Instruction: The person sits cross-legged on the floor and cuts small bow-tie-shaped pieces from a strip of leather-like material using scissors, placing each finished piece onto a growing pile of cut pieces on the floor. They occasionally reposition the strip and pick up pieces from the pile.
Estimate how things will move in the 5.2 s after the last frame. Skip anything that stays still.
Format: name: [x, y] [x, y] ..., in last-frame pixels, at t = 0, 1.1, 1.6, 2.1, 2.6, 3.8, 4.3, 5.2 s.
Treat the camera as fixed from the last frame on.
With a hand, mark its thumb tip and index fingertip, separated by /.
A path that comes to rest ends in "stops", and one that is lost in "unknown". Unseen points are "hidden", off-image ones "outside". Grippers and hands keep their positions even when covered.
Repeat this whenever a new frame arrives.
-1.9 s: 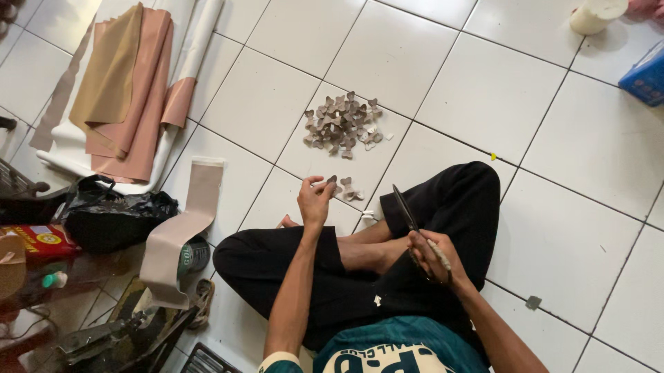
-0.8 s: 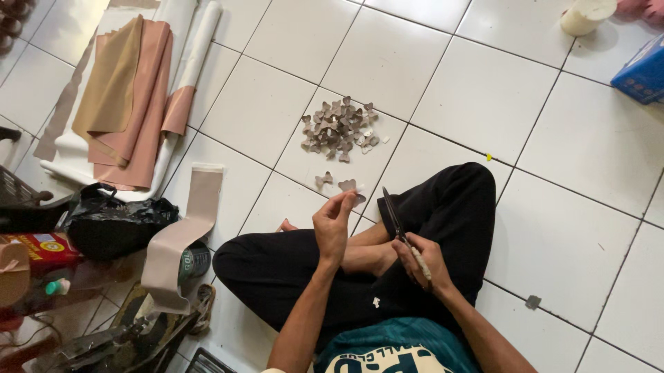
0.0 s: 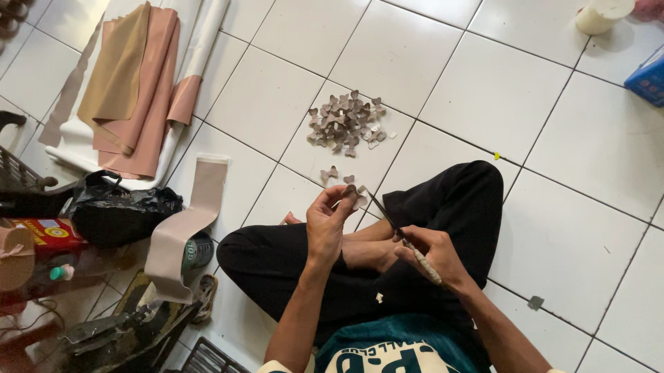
large metal scissors with wrapped handles: [402, 236] [425, 226] [431, 237] [402, 234] [393, 233] [415, 226] [407, 230] [396, 241]
taupe bow-shaped leather piece: hidden hidden hidden [371, 173] [373, 177] [350, 223] [359, 192] [356, 199]
left hand: [350, 196]/[352, 188] [348, 182]/[339, 174] [362, 142]/[354, 137] [355, 182]/[351, 172] [352, 192]/[353, 183] [350, 220]/[347, 204] [359, 198]/[357, 191] [353, 204]/[345, 189]
right hand: [395, 251]/[396, 241] [422, 229]/[416, 244] [452, 222]/[421, 248] [403, 239]/[393, 246] [386, 245]/[385, 240] [417, 223]/[406, 238] [403, 233]/[398, 246] [388, 254]/[389, 250]

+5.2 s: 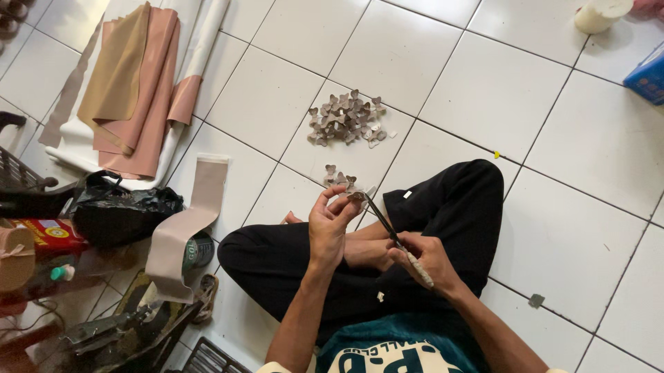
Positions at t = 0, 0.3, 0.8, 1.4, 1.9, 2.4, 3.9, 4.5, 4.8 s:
large metal scissors with wrapped handles: [396, 239] [398, 241] [404, 201] [389, 195] [403, 175] [403, 188] [390, 232] [391, 234] [397, 221]
taupe bow-shaped leather piece: [357, 198] [357, 201] [366, 205] [334, 194] hidden hidden hidden hidden hidden
taupe bow-shaped leather piece: hidden hidden hidden hidden [365, 142] [367, 157] [351, 186] [352, 192] [328, 187]
taupe bow-shaped leather piece: hidden hidden hidden hidden hidden [380, 158] [364, 176] [369, 184] [351, 201]
left hand: [354, 203]/[346, 187] [354, 204]/[348, 191] [363, 208]/[360, 199] [345, 192]/[337, 184] [371, 138]/[364, 131] [372, 150]/[368, 145] [349, 188]/[351, 178] [351, 193]/[353, 187] [333, 179]/[322, 176]
right hand: [389, 252]/[390, 248] [391, 253]/[395, 246] [374, 218]/[385, 207] [369, 201]/[376, 195] [385, 166]/[388, 167] [386, 184]/[389, 186] [381, 236]/[384, 245] [379, 239]/[387, 248] [394, 222]/[392, 239]

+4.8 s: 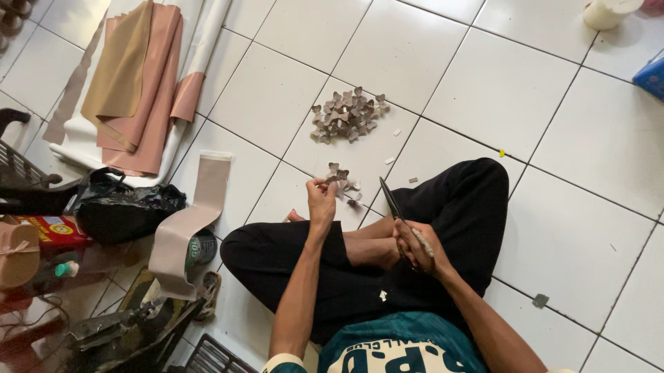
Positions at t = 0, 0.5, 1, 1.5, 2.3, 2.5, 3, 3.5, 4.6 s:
large metal scissors with wrapped handles: [400, 220] [403, 220] [397, 232] [396, 233] [414, 217] [412, 213] [391, 218] [394, 220] [397, 223]
taupe bow-shaped leather piece: hidden hidden hidden hidden hidden [335, 129] [351, 167] [367, 175] [346, 179]
left hand: [336, 177]/[325, 174] [359, 197]/[352, 190] [350, 192]/[353, 191] [357, 195]/[360, 193] [358, 127]/[344, 127] [355, 129]/[339, 126] [347, 167]/[351, 163] [361, 180]/[367, 177] [347, 178]/[344, 175]
right hand: [397, 221]/[395, 238] [401, 220]/[396, 236] [388, 239]/[393, 238] [386, 243]/[396, 248] [433, 209]/[403, 232] [429, 204]/[399, 224] [387, 221]/[381, 232] [387, 226]/[389, 228] [402, 222]/[389, 240]

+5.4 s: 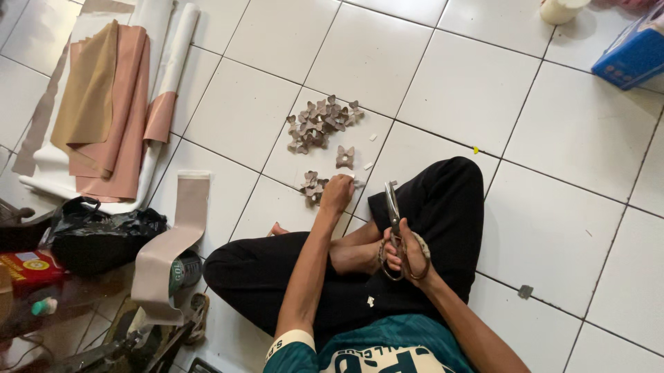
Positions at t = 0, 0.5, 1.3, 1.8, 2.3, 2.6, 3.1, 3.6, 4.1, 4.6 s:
large metal scissors with wrapped handles: [396, 225] [400, 216] [401, 202] [387, 239] [383, 238] [395, 226] [408, 217] [397, 222] [377, 237] [380, 240]
taupe bow-shaped leather piece: [355, 182] [351, 185] [368, 201] [339, 194] [343, 203] [310, 194] hidden hidden hidden hidden
taupe bow-shaped leather piece: [344, 157] [344, 157] [344, 157] [344, 157] [344, 157] [344, 157] [344, 157] [351, 169] [338, 200] [341, 205]
taupe bow-shaped leather piece: hidden hidden hidden hidden hidden hidden hidden [352, 155] [355, 186] [351, 192]
left hand: [358, 177]/[357, 172] [353, 186]/[351, 180] [355, 208]/[360, 195] [335, 198]/[336, 189] [341, 208]/[342, 197] [315, 189]/[307, 182] [340, 163]/[339, 156] [350, 167]/[349, 161] [338, 204]/[336, 194] [338, 208]/[335, 200]
right hand: [406, 220]/[387, 237] [393, 215]/[390, 226] [375, 209]/[385, 201] [380, 251]/[381, 245] [377, 250]/[382, 249] [396, 230]/[389, 239] [415, 216]/[398, 234] [399, 225]/[389, 241] [372, 246]/[377, 249] [376, 245]/[385, 259]

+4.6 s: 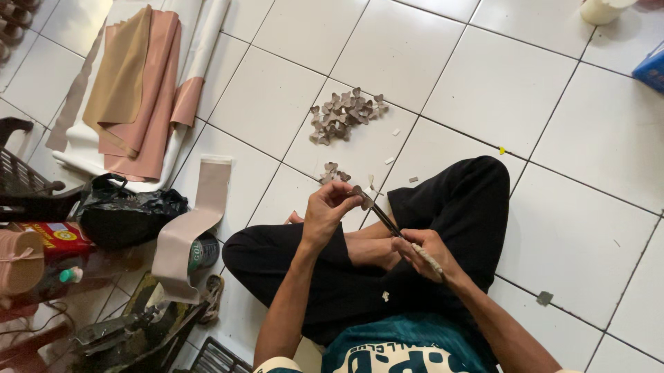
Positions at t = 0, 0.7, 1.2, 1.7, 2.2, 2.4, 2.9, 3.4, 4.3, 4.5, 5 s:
large metal scissors with wrapped handles: [398, 234] [415, 214] [410, 217] [397, 228] [392, 232] [396, 233] [402, 221] [414, 215] [395, 219] [396, 228] [400, 228]
taupe bow-shaped leather piece: [361, 197] [326, 186] hidden hidden hidden hidden hidden hidden hidden hidden hidden
taupe bow-shaped leather piece: [371, 184] [348, 208] [349, 202] [351, 184] [357, 191] [360, 192] [331, 188] hidden hidden hidden hidden
taupe bow-shaped leather piece: hidden hidden hidden hidden hidden hidden hidden hidden [354, 175] [356, 190] [357, 196]
taupe bow-shaped leather piece: hidden hidden hidden hidden hidden hidden hidden hidden [368, 164] [371, 179] [366, 186]
left hand: [358, 199]/[356, 192] [332, 190]/[322, 180] [356, 203]/[347, 190] [351, 190]/[349, 178] [349, 194]/[350, 183] [354, 194]/[355, 184] [338, 188]/[332, 182] [327, 161]/[319, 149] [355, 177]/[357, 172] [357, 194]/[358, 187] [352, 197]/[352, 191]
right hand: [394, 239]/[401, 254] [420, 216]/[411, 235] [408, 217]/[403, 234] [390, 235]/[394, 245] [386, 243]/[389, 244] [387, 241]/[391, 243] [400, 225]/[403, 236] [421, 213]/[405, 230] [396, 226]/[394, 233] [391, 238]/[393, 240] [394, 235]/[403, 246]

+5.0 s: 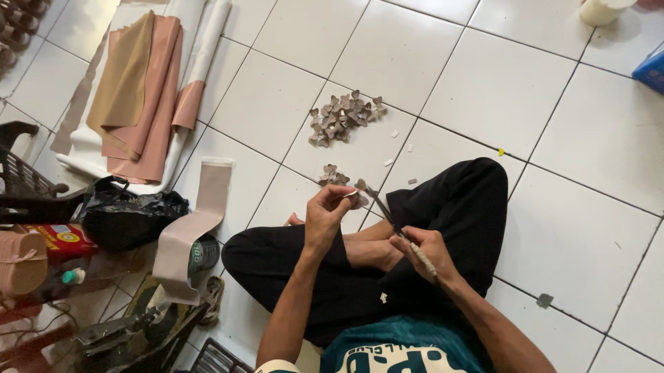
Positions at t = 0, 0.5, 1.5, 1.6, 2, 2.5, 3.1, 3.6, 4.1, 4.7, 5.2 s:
large metal scissors with wrapped handles: [398, 230] [418, 220] [391, 236] [390, 236] [395, 239] [413, 211] [420, 214] [406, 220] [438, 216] [400, 222] [394, 232]
taupe bow-shaped leather piece: [356, 198] [333, 199] hidden hidden hidden hidden hidden hidden hidden hidden hidden
taupe bow-shaped leather piece: [364, 188] [356, 220] [353, 197] [353, 198] [356, 200] [368, 203] [324, 195] hidden hidden hidden hidden
taupe bow-shaped leather piece: hidden hidden hidden hidden hidden hidden hidden hidden hidden [351, 159] [359, 191]
taupe bow-shaped leather piece: hidden hidden hidden hidden hidden hidden hidden hidden hidden [364, 155] [376, 179]
left hand: [350, 199]/[351, 193] [334, 200]/[328, 185] [348, 202]/[352, 199] [350, 203]/[352, 200] [353, 204]/[357, 196] [367, 205]/[370, 199] [334, 195]/[319, 184] [371, 190]/[367, 175] [344, 123]/[336, 115] [343, 155]/[347, 146] [355, 191]/[358, 184]
right hand: [393, 237]/[402, 248] [418, 222]/[410, 238] [386, 247]/[389, 245] [384, 246]/[388, 245] [388, 249]/[394, 246] [391, 222]/[397, 218] [402, 221]/[406, 220] [420, 213]/[393, 232] [461, 208]/[422, 226] [398, 232]/[393, 230] [389, 242]/[385, 237]

